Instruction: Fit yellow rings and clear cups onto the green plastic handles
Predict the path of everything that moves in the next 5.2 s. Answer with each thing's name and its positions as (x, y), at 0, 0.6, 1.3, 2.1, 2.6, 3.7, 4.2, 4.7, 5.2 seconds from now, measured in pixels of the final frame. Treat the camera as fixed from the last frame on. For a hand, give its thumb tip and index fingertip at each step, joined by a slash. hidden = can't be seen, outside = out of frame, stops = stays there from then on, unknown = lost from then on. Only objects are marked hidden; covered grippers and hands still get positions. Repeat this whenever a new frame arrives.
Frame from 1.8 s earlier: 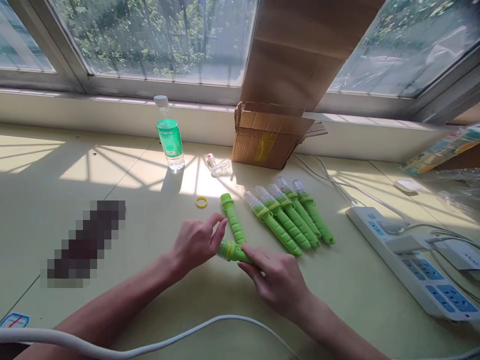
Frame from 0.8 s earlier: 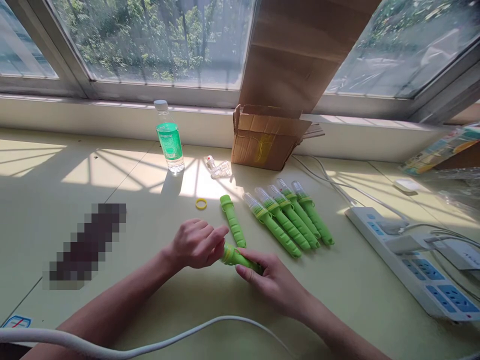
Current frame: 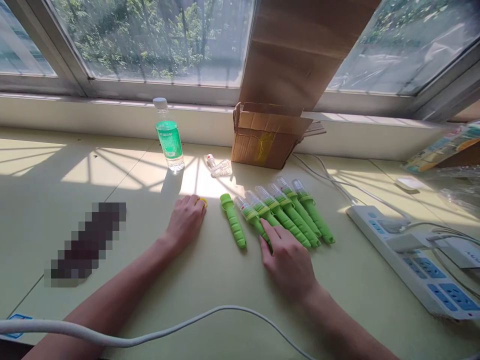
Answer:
green ribbed plastic handle: (233, 222) (234, 221) (236, 241) (239, 239) (240, 239) (244, 238) (246, 240) stops
yellow plastic ring: (204, 203) (210, 205) (220, 213) (220, 220) (224, 216) (226, 220) (227, 219) (231, 218) (233, 217)
left hand: (205, 208)/(204, 208) (210, 210)/(210, 210) (224, 216)/(220, 214) (222, 217)/(224, 218) (223, 219)/(226, 216) (227, 233)/(223, 224) (230, 240)/(225, 225) stops
right hand: (263, 238)/(261, 221) (240, 250)/(234, 233) (243, 253)/(237, 233) (249, 250)/(240, 232) (250, 250)/(241, 232) (251, 251)/(243, 229) (250, 251)/(241, 232) (251, 249)/(243, 230) (253, 247)/(241, 238)

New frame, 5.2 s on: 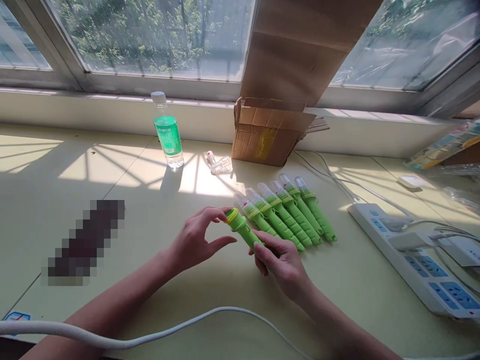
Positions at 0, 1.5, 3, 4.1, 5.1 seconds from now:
green ribbed plastic handle: (248, 236) (249, 243) (250, 244) (247, 247) (253, 250)
yellow plastic ring: (233, 215) (234, 224) (237, 226) (234, 229) (239, 229)
left hand: (232, 238)/(227, 224) (230, 237)/(231, 231) (232, 240)/(232, 233) stops
right hand: (254, 245)/(241, 236) (249, 245)/(244, 240) (244, 252)/(248, 247) (241, 252)/(241, 250) (247, 246)/(244, 254)

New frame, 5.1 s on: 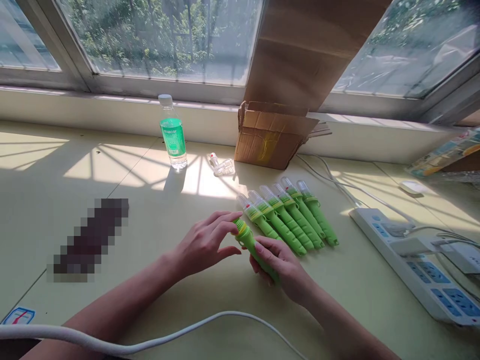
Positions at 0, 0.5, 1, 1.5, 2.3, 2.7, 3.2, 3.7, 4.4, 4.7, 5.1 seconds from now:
green ribbed plastic handle: (257, 252) (256, 252) (254, 256) (252, 249) (259, 256) (260, 256) (257, 253) (258, 252) (263, 260) (264, 262) (261, 258)
left hand: (239, 247)/(237, 237) (237, 242)/(238, 240) (239, 246)/(238, 241) (236, 241)/(236, 239) (242, 251)/(241, 241) (238, 247)/(240, 243) (237, 241)/(244, 235) (238, 242)/(244, 235) (243, 251)/(247, 240) (239, 245)/(243, 240) (241, 245)/(240, 235)
right hand: (251, 248)/(247, 256) (250, 250)/(248, 254) (250, 249)/(248, 257) (250, 247)/(245, 246) (252, 249)/(248, 254) (260, 247)/(248, 257) (259, 241)/(252, 258) (251, 251)/(249, 249) (256, 247)/(252, 260) (258, 244)/(252, 251) (256, 238)/(250, 257)

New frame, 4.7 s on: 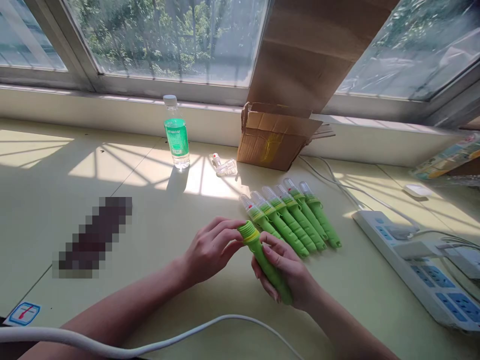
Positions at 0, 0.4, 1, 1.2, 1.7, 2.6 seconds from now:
green ribbed plastic handle: (267, 263) (264, 259) (257, 261) (257, 261) (260, 257) (256, 247)
clear plastic cup: (216, 161) (216, 161) (216, 161) (219, 158) (220, 168) (242, 216)
left hand: (242, 245)/(246, 240) (244, 245)/(243, 236) (209, 169)/(221, 158) (215, 166)/(219, 164) (219, 172)/(219, 170) (242, 222)/(241, 218)
right hand: (261, 245)/(255, 251) (259, 239)/(252, 257) (254, 242)/(245, 259) (253, 242)/(244, 260) (255, 242)/(248, 254) (248, 254)/(251, 243)

